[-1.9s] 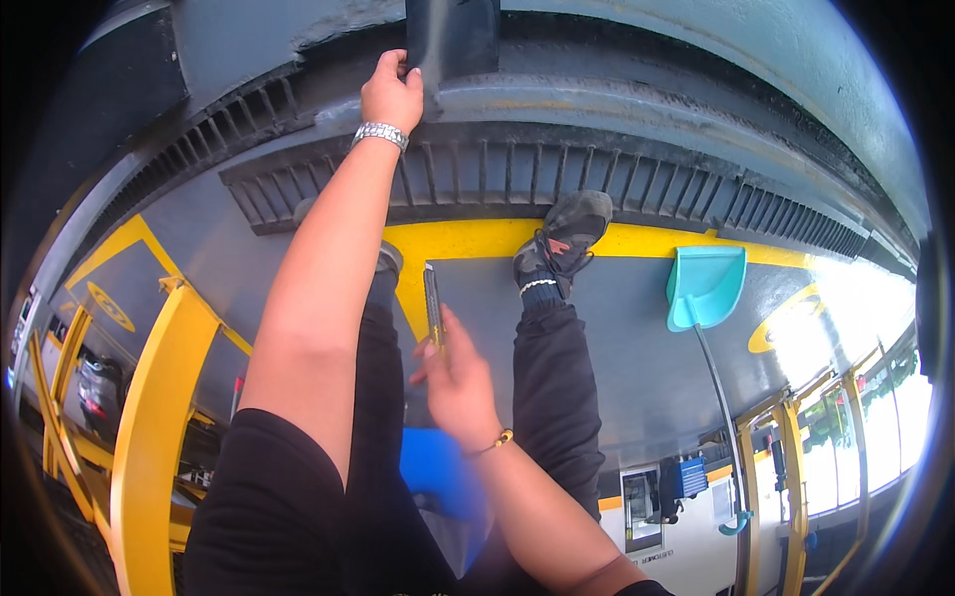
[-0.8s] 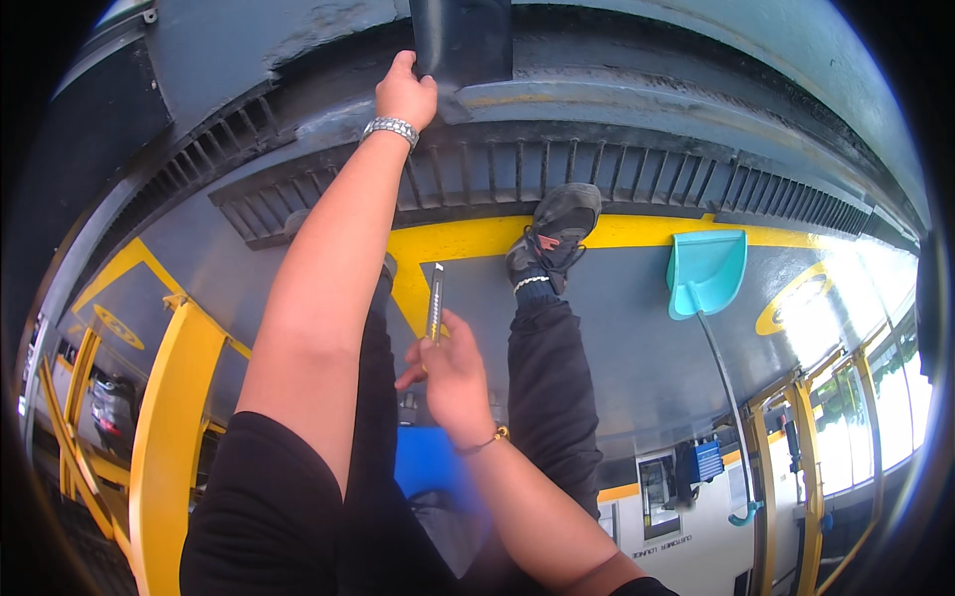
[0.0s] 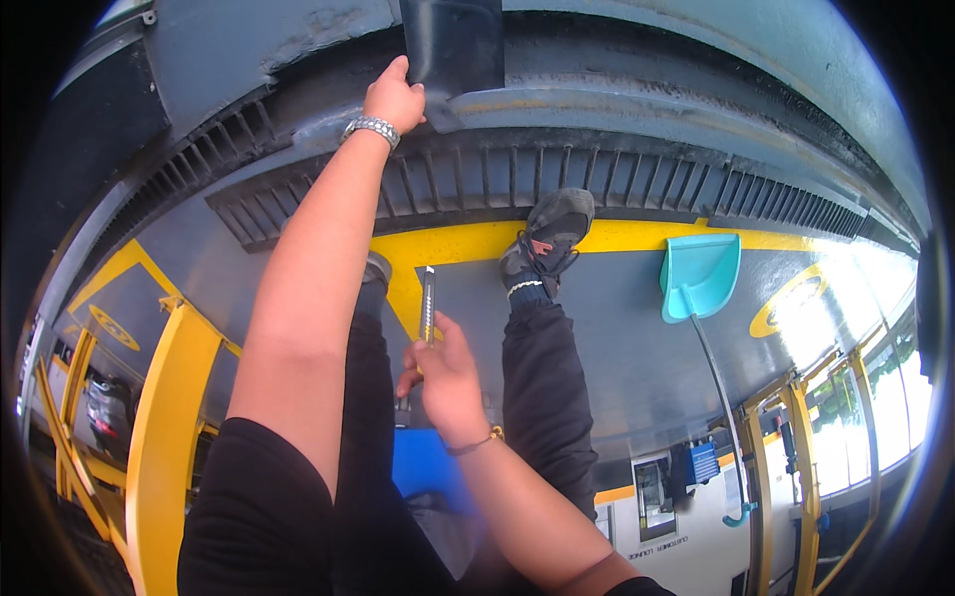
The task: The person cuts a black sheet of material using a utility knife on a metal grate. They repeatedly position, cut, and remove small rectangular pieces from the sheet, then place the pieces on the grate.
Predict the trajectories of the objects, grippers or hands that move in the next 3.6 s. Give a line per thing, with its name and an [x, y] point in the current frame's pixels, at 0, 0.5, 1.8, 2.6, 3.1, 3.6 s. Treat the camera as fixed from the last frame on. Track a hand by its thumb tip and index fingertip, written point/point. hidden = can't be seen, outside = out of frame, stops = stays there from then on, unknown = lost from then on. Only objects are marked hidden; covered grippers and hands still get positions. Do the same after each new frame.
black plastic sheet: [454, 45] [460, 39] [471, 38] stops
yellow and black utility knife: [427, 311] [549, 83] [549, 11] [546, 14] stops
left hand: [420, 86]/[411, 70] [423, 88]/[419, 74] [438, 89]/[429, 68] [435, 89]/[428, 68] stops
right hand: [419, 341]/[424, 316] [563, 86]/[547, 103] [546, 3]/[539, 7] [545, 8]/[535, 10] stops

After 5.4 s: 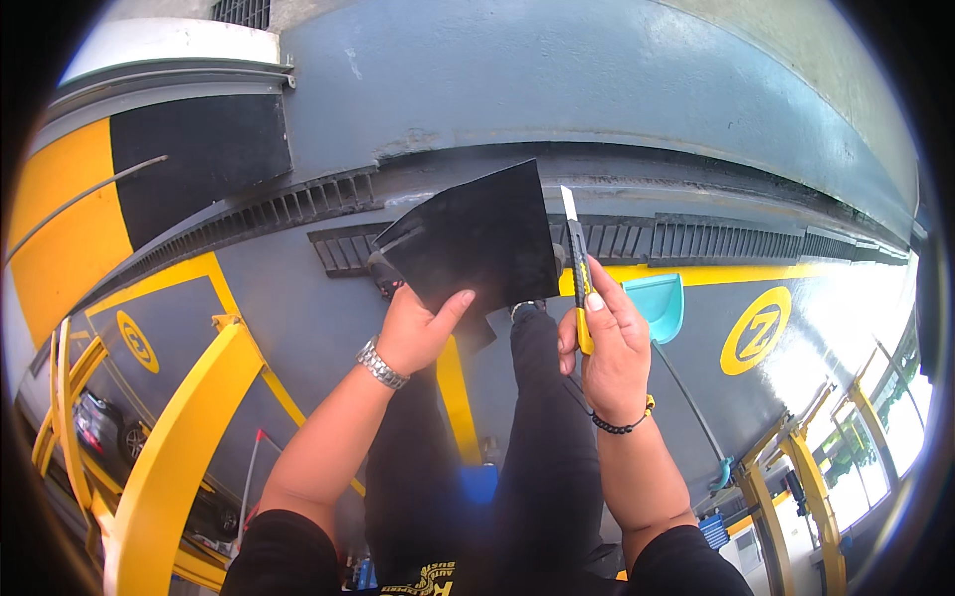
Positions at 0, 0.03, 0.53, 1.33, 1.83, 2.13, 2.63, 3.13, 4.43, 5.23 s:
black plastic sheet: [475, 241] [469, 258] outside outside outside outside outside outside outside outside
yellow and black utility knife: [579, 276] [597, 290] outside outside [279, 594] outside [358, 595] [358, 595] outside outside
left hand: [469, 294]/[468, 285] [467, 316]/[468, 303] outside outside outside outside outside outside outside outside
right hand: [593, 296]/[580, 261] [612, 316]/[596, 275] outside outside [295, 594]/[295, 595] outside [369, 595]/[369, 593] outside/[368, 593] outside outside

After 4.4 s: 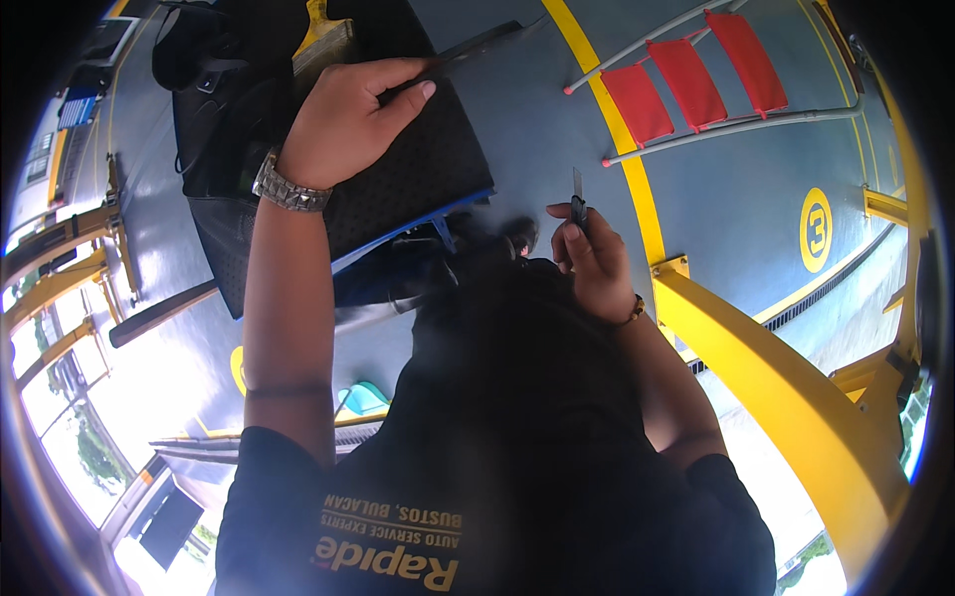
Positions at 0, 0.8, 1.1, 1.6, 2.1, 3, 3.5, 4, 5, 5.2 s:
black plastic sheet: [455, 57] [350, 95] [446, 88] [517, 71] [479, 90] [428, 140] [439, 128] [463, 247] [546, 509] [525, 498]
yellow and black utility knife: [577, 212] [671, 207] [718, 272] [644, 274] [638, 274] [536, 192] [550, 159] [571, 171] [519, 486] [495, 480]
left hand: [435, 95]/[429, 75] [401, 227]/[433, 196] [490, 256]/[527, 257] [497, 260]/[556, 257] [487, 281]/[560, 266] [466, 198]/[484, 178] [497, 188]/[507, 157] [565, 263]/[552, 227] [555, 494]/[544, 503] [525, 488]/[518, 496]
right hand: [570, 223]/[553, 213] [697, 206]/[621, 176] [733, 292]/[645, 231] [651, 303]/[594, 238] [648, 307]/[588, 245] [544, 197]/[526, 208] [552, 163]/[542, 178] [579, 175]/[563, 192] [520, 492]/[519, 479] [494, 487]/[495, 473]

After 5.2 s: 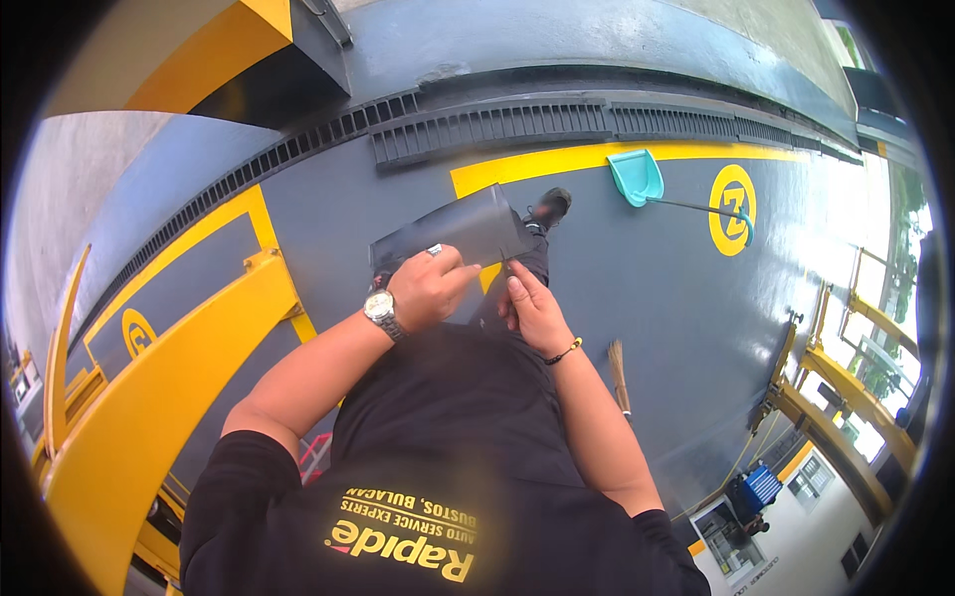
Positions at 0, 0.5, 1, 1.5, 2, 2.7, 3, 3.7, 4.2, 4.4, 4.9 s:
black plastic sheet: [460, 235] [477, 161] [433, 158] [432, 158] [427, 166] stops
yellow and black utility knife: [507, 268] [513, 164] [458, 149] [458, 149] [462, 148] [466, 149] [467, 149] [467, 147] [447, 143] [425, 144] [439, 146]
left hand: [459, 277]/[474, 271] [499, 176]/[498, 171] [458, 163]/[455, 159] [458, 164]/[431, 154] [453, 171]/[425, 162] [450, 163]/[426, 157] stops
right hand: [512, 278]/[504, 260] [517, 165]/[511, 165] [464, 150]/[460, 149] [464, 150]/[459, 149] [465, 152]/[460, 148] [473, 152]/[468, 150] [473, 151]/[468, 150] [471, 149]/[465, 145] [457, 146]/[447, 139] [437, 144]/[421, 138] [453, 148]/[438, 143]

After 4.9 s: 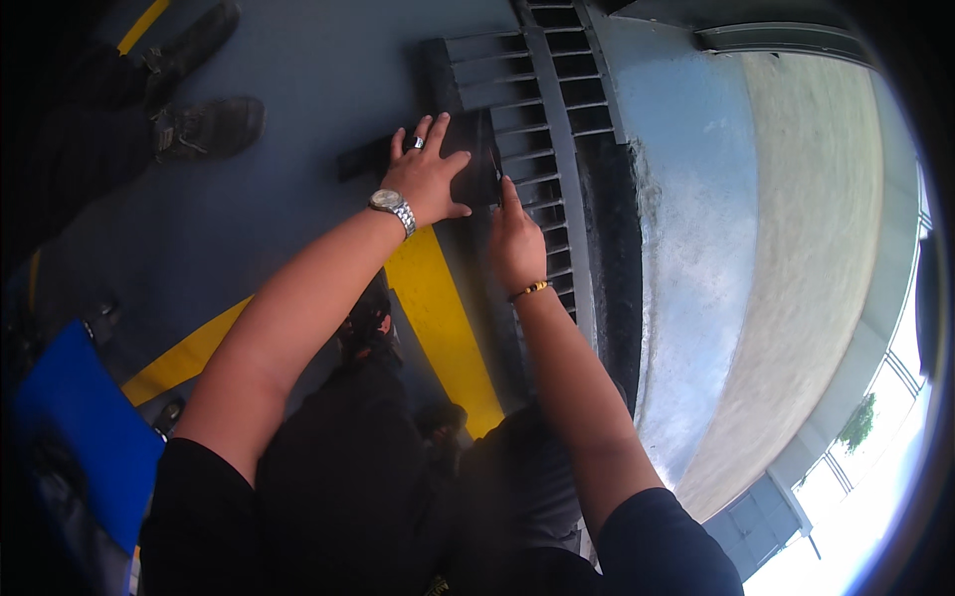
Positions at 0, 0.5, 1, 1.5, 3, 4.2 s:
yellow and black utility knife: [500, 182] [470, 128] [469, 130] [471, 127] [473, 133] [482, 158]
left hand: [461, 210]/[464, 157] [460, 203]/[454, 143] [461, 194]/[460, 139] [466, 200]/[469, 131] [462, 188]/[459, 137] unknown
right hand: [497, 213]/[508, 178] [473, 180]/[480, 131] [468, 175]/[478, 134] [467, 174]/[479, 130] [467, 186]/[479, 139] [477, 208]/[487, 166]

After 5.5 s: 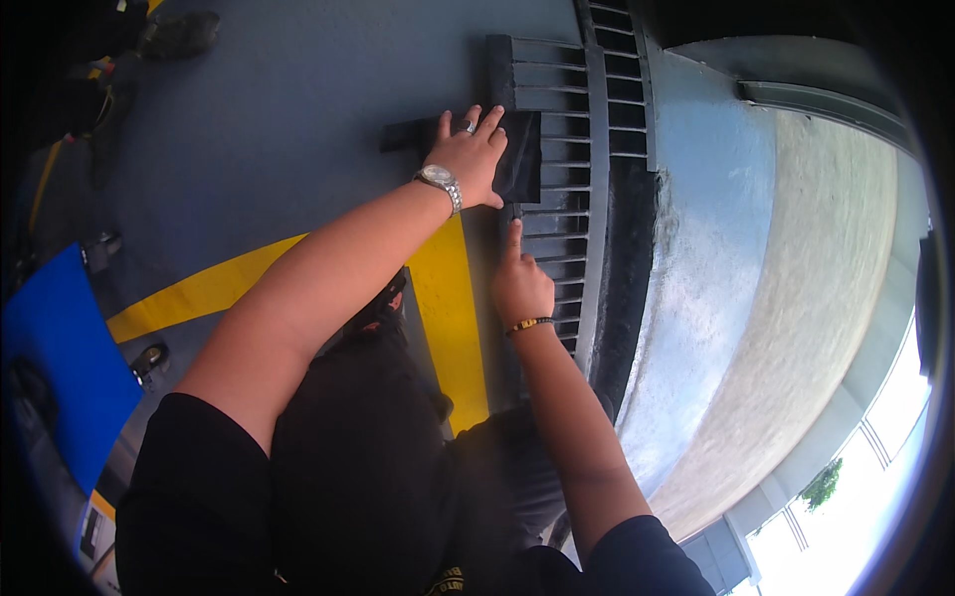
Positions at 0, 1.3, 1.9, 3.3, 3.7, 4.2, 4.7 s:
black plastic sheet: [489, 153] [497, 163] [510, 210] [557, 216] [553, 202] [535, 212] [540, 205]
yellow and black utility knife: [516, 216] [530, 299] [601, 225] [615, 299] [565, 283] [535, 261] [528, 210]
left hand: [493, 202]/[498, 133] [509, 201]/[514, 147] [453, 248]/[508, 233] [476, 277]/[514, 191] [486, 221]/[520, 164] [484, 229]/[482, 162] [487, 240]/[491, 171]
right hand: [507, 270]/[521, 222] [525, 320]/[536, 302] [569, 228]/[567, 222] [590, 291]/[589, 279] [545, 270]/[545, 266] [522, 269]/[532, 255] [524, 224]/[535, 201]

